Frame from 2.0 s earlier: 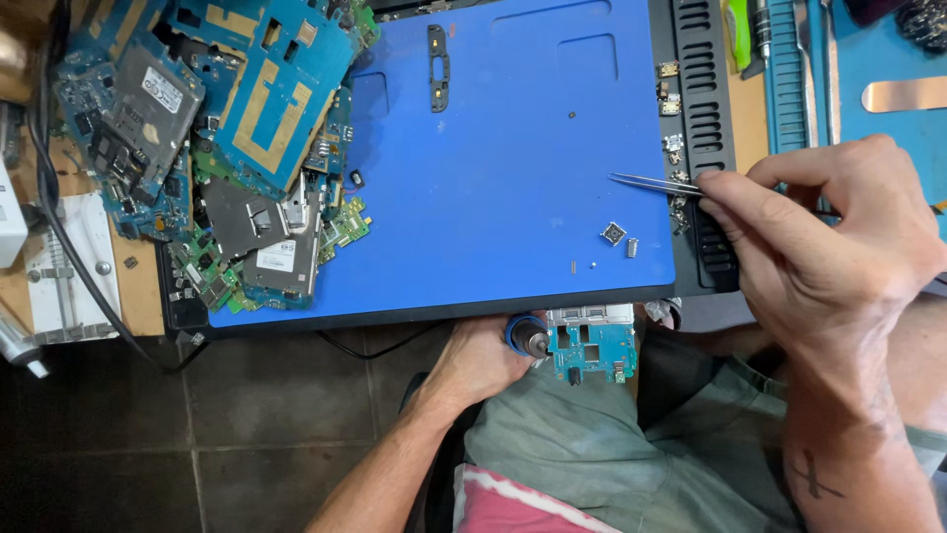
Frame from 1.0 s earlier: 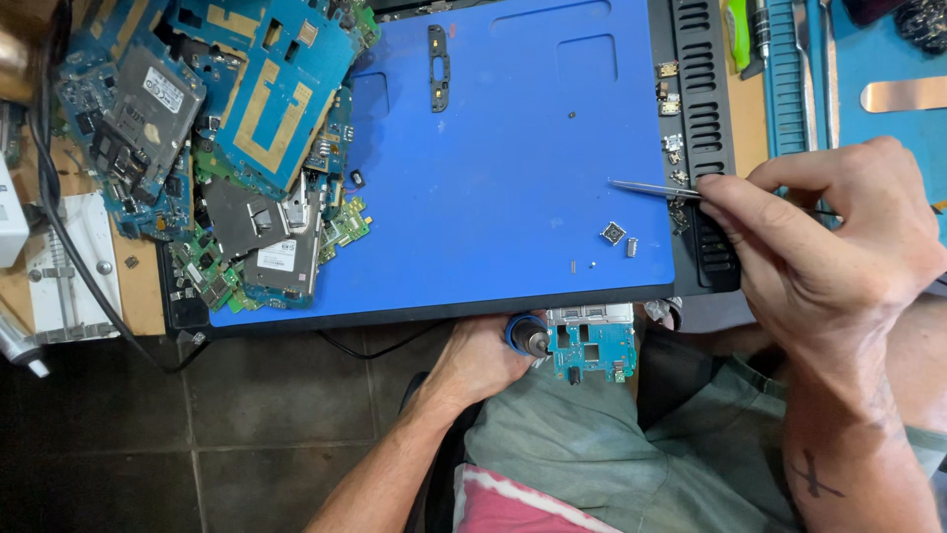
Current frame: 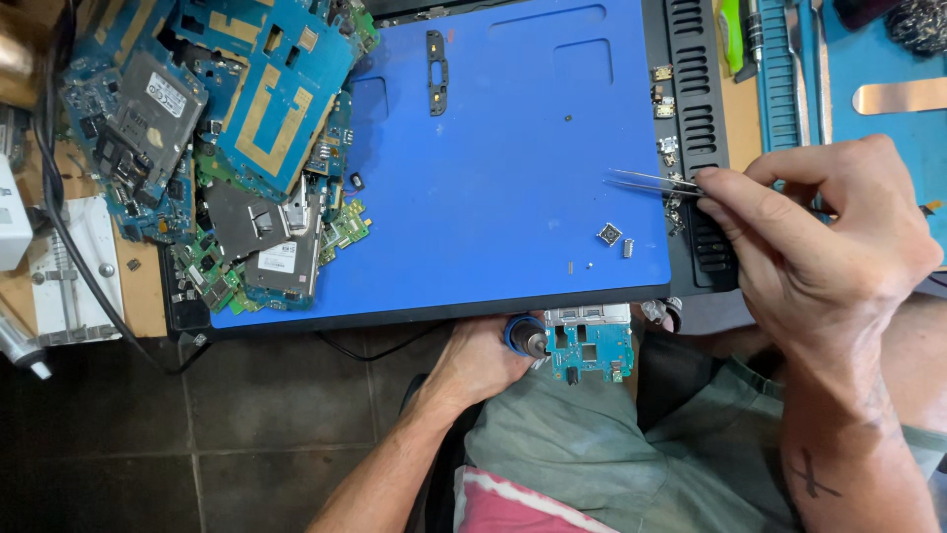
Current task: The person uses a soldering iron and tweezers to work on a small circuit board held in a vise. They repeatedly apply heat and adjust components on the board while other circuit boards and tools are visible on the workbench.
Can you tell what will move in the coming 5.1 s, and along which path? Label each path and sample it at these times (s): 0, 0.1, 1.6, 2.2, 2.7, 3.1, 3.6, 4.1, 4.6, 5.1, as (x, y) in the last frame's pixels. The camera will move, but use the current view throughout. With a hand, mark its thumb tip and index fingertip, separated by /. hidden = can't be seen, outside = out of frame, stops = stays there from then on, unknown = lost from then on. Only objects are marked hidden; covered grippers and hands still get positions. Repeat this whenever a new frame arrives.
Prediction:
right hand: (716, 172)/(709, 183) (714, 172)/(707, 182) (707, 180)/(701, 192) (708, 182)/(703, 189) (708, 183)/(701, 192) (711, 183)/(701, 196) stops

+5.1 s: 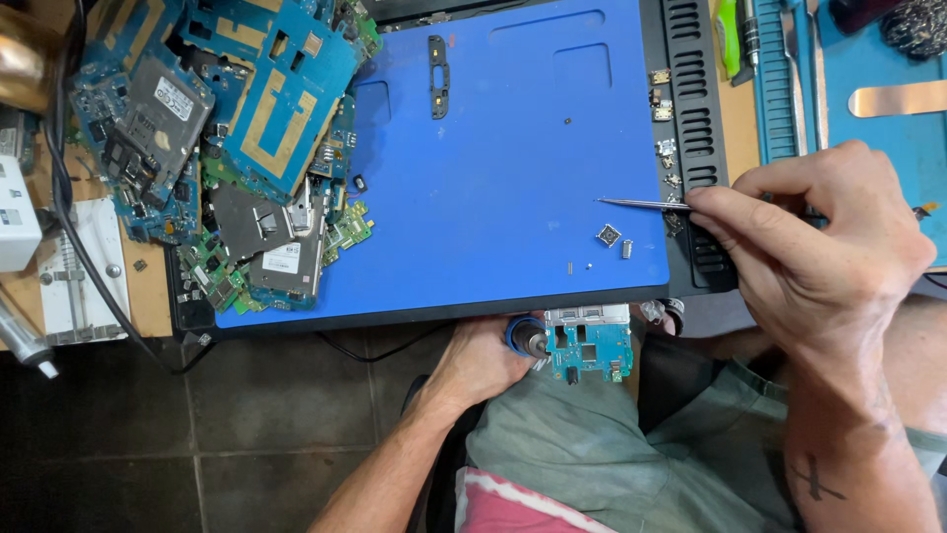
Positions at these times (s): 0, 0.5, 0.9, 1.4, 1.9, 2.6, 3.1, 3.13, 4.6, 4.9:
metal tweezers: (682, 207) (669, 329) (643, 349) (638, 349) stops
right hand: (707, 187)/(699, 202) (704, 332)/(675, 319) (680, 333)/(644, 338) (683, 340)/(643, 339) (695, 344)/(644, 342) (687, 356)/(642, 346) (694, 353)/(640, 346) (694, 353)/(640, 345) (690, 362)/(637, 341) (689, 354)/(637, 341)

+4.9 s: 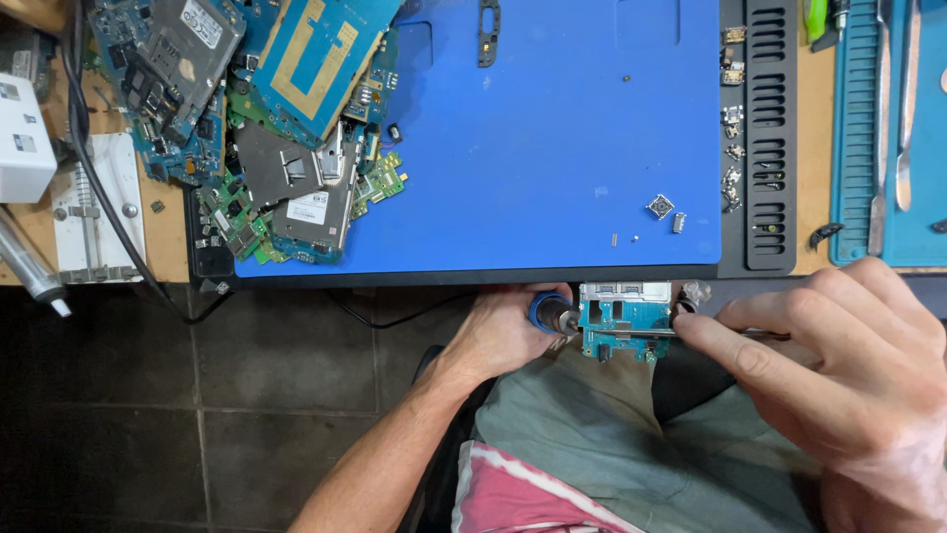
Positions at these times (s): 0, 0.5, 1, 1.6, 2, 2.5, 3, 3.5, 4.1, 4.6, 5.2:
metal tweezers: (682, 333) (686, 335) (682, 333) (681, 337) (680, 335) (683, 327) (684, 331) (684, 334) (688, 331) (690, 333) (806, 255)
right hand: (746, 338)/(687, 322) (748, 337)/(690, 326) (737, 340)/(687, 324) (750, 345)/(685, 325) (743, 333)/(686, 324) (755, 323)/(690, 314) (760, 327)/(692, 317) (773, 309)/(690, 320) (772, 312)/(693, 318) (772, 313)/(697, 324) (816, 269)/(817, 237)

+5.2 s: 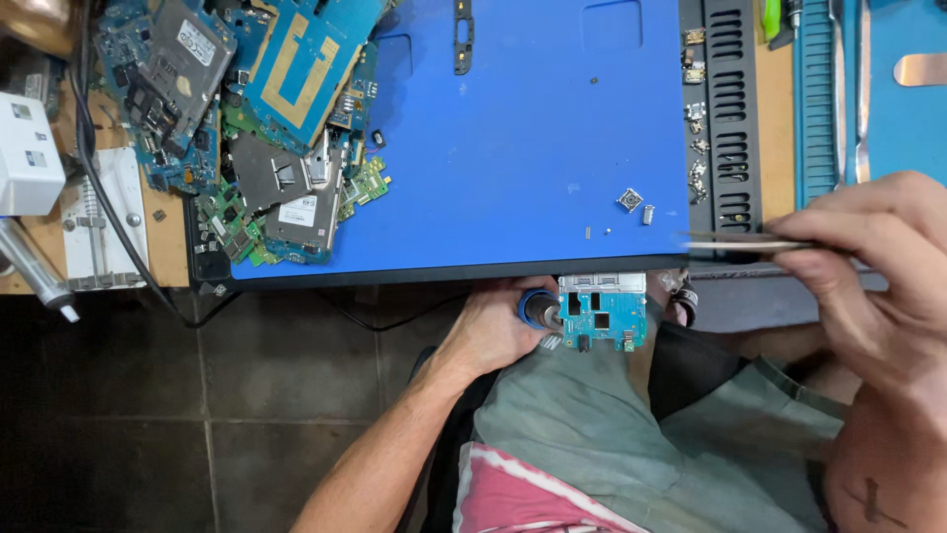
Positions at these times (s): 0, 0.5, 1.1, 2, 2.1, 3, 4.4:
metal tweezers: (777, 243) (781, 289) (652, 348) (671, 335) (681, 330) (689, 308) (703, 307)
left hand: (549, 326)/(559, 313) (558, 329)/(557, 310) (551, 321)/(552, 309) (558, 322)/(559, 296) (558, 321)/(557, 295) (557, 320)/(552, 310) (568, 317)/(557, 295)
right hand: (786, 255)/(787, 225) (799, 315)/(762, 288) (662, 367)/(684, 372) (671, 348)/(702, 358) (683, 345)/(712, 354) (696, 335)/(704, 303) (716, 331)/(726, 308)

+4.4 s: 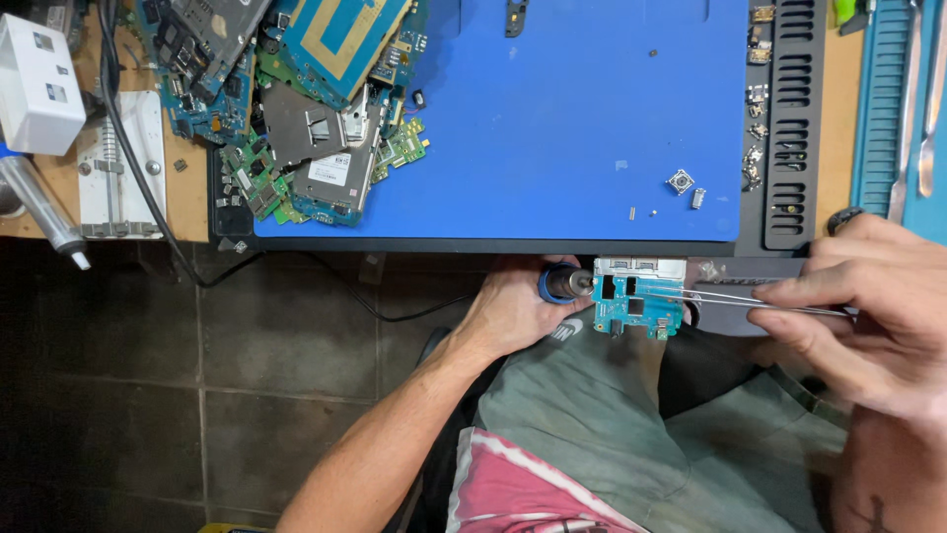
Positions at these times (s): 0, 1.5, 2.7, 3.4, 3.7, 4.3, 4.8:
metal tweezers: (744, 302) (800, 307) (911, 282) (815, 281) (747, 284) (743, 298) (853, 280)
right hand: (757, 327)/(768, 305) (819, 341)/(811, 292) (946, 317)/(899, 253) (856, 318)/(820, 259) (779, 331)/(758, 271) (772, 311)/(769, 292) (891, 281)/(857, 260)

